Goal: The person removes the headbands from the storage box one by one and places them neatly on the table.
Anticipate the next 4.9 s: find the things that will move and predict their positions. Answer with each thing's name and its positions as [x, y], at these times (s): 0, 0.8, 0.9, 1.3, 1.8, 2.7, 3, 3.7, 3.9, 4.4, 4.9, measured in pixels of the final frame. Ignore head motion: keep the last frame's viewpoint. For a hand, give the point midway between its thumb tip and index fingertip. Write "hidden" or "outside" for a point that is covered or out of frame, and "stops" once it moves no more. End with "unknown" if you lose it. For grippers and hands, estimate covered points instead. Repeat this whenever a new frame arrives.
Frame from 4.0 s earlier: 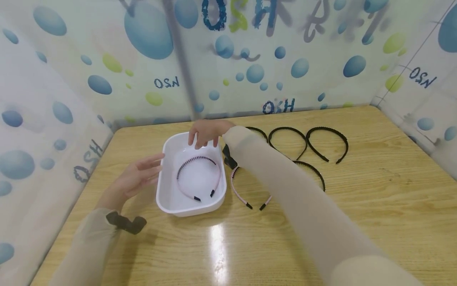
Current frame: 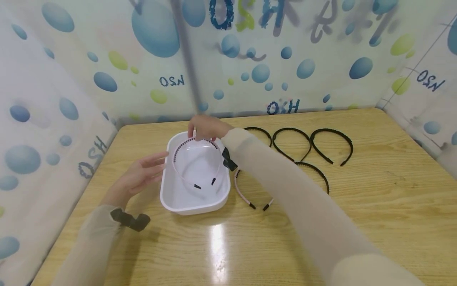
pink toothed headband with black tips: [197, 162] [207, 155] [211, 155] [228, 153] [256, 153] [286, 156] [296, 158] [315, 161] [319, 163] [330, 167] [344, 172]
right hand: [188, 139] [196, 130] [198, 130] [215, 130] [244, 129] [276, 132] [286, 134] [306, 136] [309, 138] [320, 142] [333, 147]

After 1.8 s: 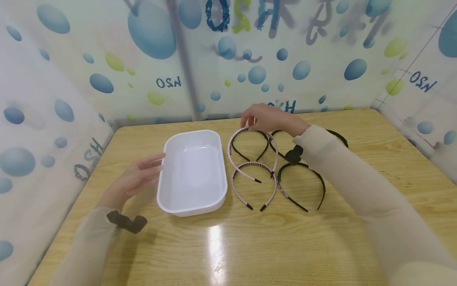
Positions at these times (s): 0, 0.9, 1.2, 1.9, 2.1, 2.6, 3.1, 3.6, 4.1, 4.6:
pink toothed headband with black tips: [253, 153] [282, 157] [292, 158] [310, 161] [315, 163] [325, 167] [339, 172] [349, 178] [351, 185] [354, 187]
right hand: [241, 129] [273, 133] [283, 134] [302, 137] [305, 138] [316, 142] [329, 147] [338, 153] [339, 161] [341, 163]

